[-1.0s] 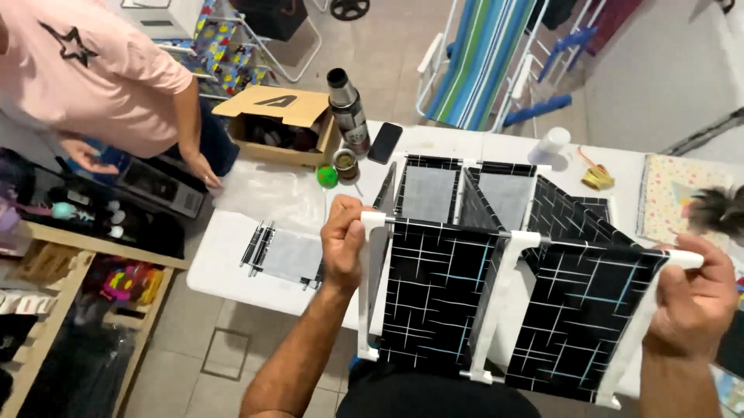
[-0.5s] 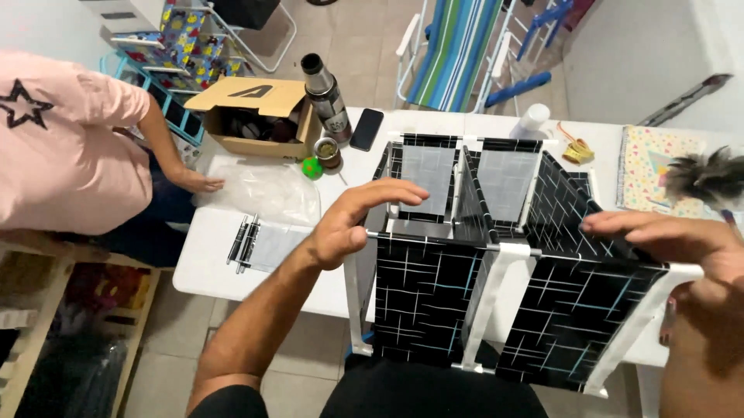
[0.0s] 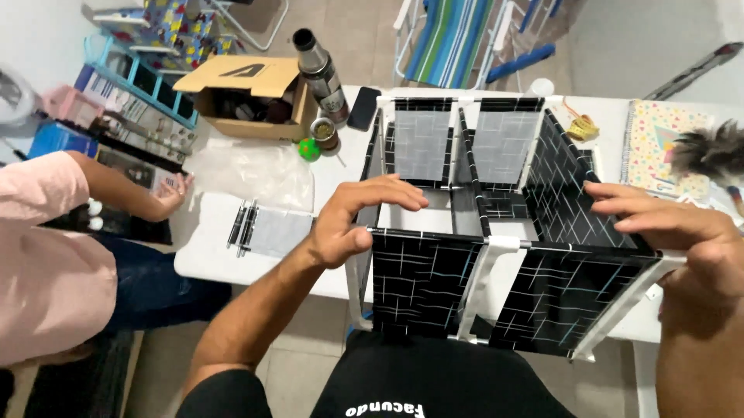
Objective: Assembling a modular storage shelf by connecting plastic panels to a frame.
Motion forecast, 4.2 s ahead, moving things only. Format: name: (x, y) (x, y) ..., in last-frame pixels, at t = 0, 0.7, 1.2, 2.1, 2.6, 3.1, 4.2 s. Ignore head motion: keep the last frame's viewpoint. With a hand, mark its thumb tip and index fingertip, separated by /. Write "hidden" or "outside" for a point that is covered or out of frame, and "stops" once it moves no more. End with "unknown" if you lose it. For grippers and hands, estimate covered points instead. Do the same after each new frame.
black patterned shelf unit with white frame: (495, 242) (523, 134) (492, 168) (466, 250) (465, 247) (465, 230) (478, 281)
left hand: (365, 241)/(415, 217) (367, 247)/(337, 163) (334, 209)/(357, 198) (338, 268)/(342, 214) (342, 266)/(340, 218) (313, 143)/(338, 143) (386, 173)/(412, 191)
right hand: (695, 247)/(617, 232) outside/(718, 186) (609, 244)/(599, 208) (604, 302)/(591, 233) (612, 299)/(581, 228) (646, 162)/(616, 161) (586, 166)/(563, 184)

